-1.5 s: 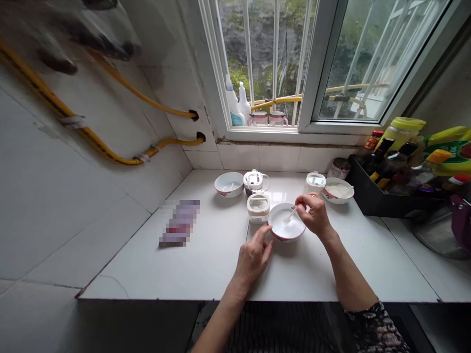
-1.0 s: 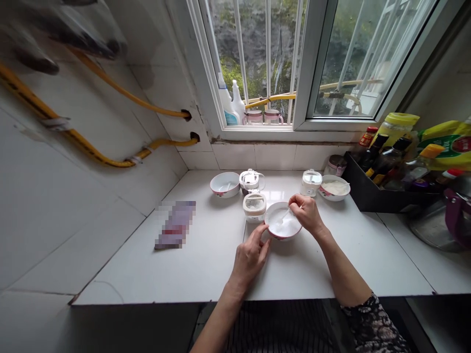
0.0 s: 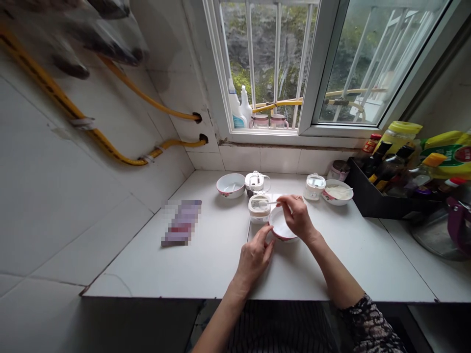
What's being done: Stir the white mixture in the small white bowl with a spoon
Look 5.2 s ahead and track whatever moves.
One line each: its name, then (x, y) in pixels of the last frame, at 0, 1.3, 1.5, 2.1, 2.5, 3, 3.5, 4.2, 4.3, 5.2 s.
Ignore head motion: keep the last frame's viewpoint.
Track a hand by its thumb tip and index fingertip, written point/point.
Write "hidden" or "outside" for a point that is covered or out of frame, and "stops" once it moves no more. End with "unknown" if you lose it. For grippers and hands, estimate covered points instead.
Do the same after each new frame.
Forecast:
small white plastic spoon: (270, 203) (288, 214) (286, 219) (289, 212) (279, 198) (291, 209) (287, 218) (287, 217) (287, 216) (268, 204)
right hand: (281, 202)/(275, 203) (298, 206)/(294, 208) (292, 210)/(289, 214) (300, 205)/(295, 206) (293, 196)/(289, 196) (299, 202)/(294, 204) (292, 209)/(287, 213) (296, 208)/(291, 211) (296, 208)/(291, 211) (279, 204)/(272, 206)

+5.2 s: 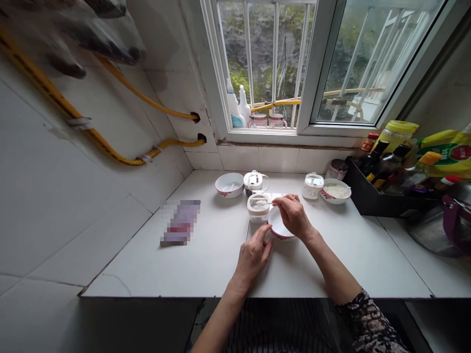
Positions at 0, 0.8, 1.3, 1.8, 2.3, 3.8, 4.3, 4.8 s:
small white plastic spoon: (266, 203) (282, 215) (284, 216) (286, 212) (279, 196) (286, 211) (279, 195) (289, 207)
right hand: (278, 203)/(270, 204) (289, 208)/(285, 212) (289, 209)/(285, 213) (296, 204)/(291, 206) (290, 193)/(286, 193) (296, 204)/(291, 206) (291, 194)/(286, 193) (296, 200)/(290, 201)

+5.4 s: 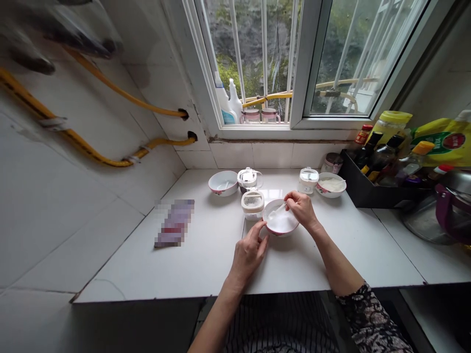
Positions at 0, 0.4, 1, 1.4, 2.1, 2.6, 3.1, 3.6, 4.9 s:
small white plastic spoon: (280, 208) (280, 209) (282, 206) (268, 194) (283, 209) (282, 207) (283, 208) (283, 205) (280, 207)
right hand: (289, 201)/(283, 203) (286, 204)/(281, 207) (292, 199)/(288, 200) (278, 192)/(273, 192) (289, 200)/(285, 203) (291, 199)/(286, 203) (292, 198)/(287, 203) (294, 198)/(289, 199) (287, 200)/(282, 204)

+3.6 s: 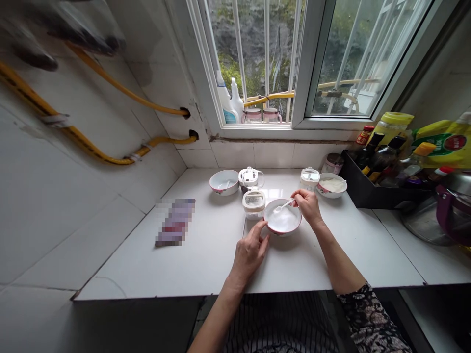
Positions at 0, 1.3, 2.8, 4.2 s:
small white plastic spoon: (285, 205) (281, 206) (261, 200) (283, 204)
right hand: (296, 197)/(291, 199) (288, 200)/(283, 204) (273, 199)/(265, 201) (295, 197)/(290, 197)

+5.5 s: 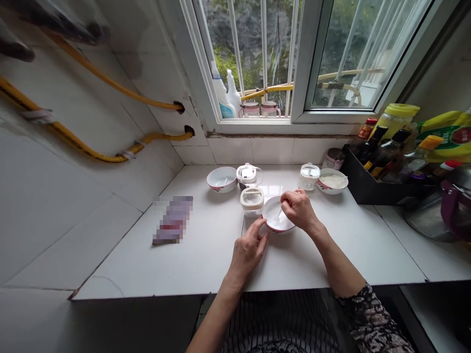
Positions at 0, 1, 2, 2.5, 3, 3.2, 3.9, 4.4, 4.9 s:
small white plastic spoon: (280, 213) (264, 195) (284, 209) (286, 203) (261, 197) (273, 195) (282, 204) stops
right hand: (286, 202)/(282, 206) (275, 194)/(269, 193) (292, 197)/(287, 202) (296, 194)/(292, 196) (272, 198)/(263, 200) (286, 192)/(279, 193) (288, 197)/(283, 202) (286, 200)/(282, 205) (290, 197)/(285, 200)

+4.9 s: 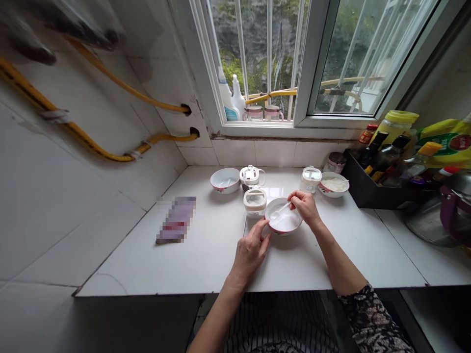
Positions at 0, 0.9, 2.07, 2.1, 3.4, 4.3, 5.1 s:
small white plastic spoon: (283, 208) (271, 195) (283, 209) (283, 209) (285, 206) (285, 207) (285, 203)
right hand: (292, 200)/(287, 202) (284, 195)/(276, 195) (291, 202)/(286, 204) (292, 202)/(287, 203) (291, 200)/(287, 203) (292, 200)/(288, 203) (297, 197)/(293, 198)

